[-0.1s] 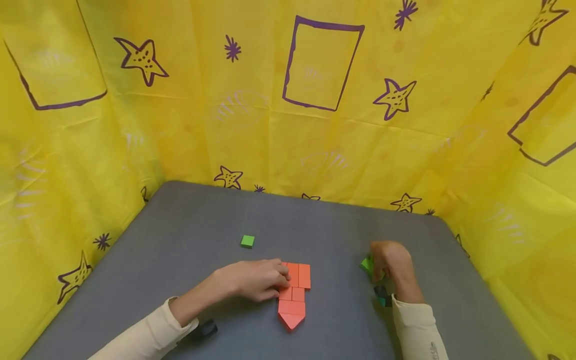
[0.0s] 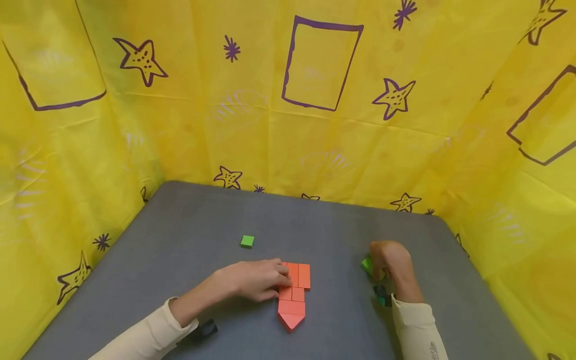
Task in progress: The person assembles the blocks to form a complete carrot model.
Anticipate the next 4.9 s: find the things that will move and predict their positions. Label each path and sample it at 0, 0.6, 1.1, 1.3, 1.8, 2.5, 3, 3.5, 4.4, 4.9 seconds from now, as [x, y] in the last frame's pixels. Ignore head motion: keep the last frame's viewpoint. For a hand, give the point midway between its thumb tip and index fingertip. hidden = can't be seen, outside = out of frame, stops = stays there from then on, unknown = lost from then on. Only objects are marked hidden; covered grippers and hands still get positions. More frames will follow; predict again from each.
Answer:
green rectangular block: [370, 266] [346, 256] [302, 246] [298, 250] [293, 255] stops
right hand: [380, 281] [350, 260] [304, 251] [297, 255] [292, 261] [292, 261] [293, 262] [300, 257] [374, 260] [372, 258]

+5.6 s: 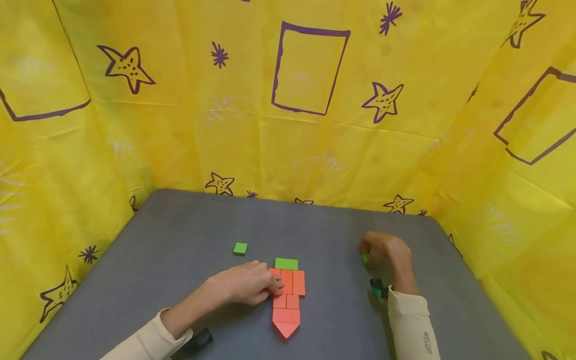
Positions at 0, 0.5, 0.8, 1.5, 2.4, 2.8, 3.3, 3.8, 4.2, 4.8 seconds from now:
small green square block: [367, 258] [339, 249] [328, 249] [312, 251] [300, 255] stops
right hand: [370, 265] [337, 254] [326, 253] [308, 256] [296, 261] [296, 262] [296, 262] [300, 262] [305, 276] [303, 282]

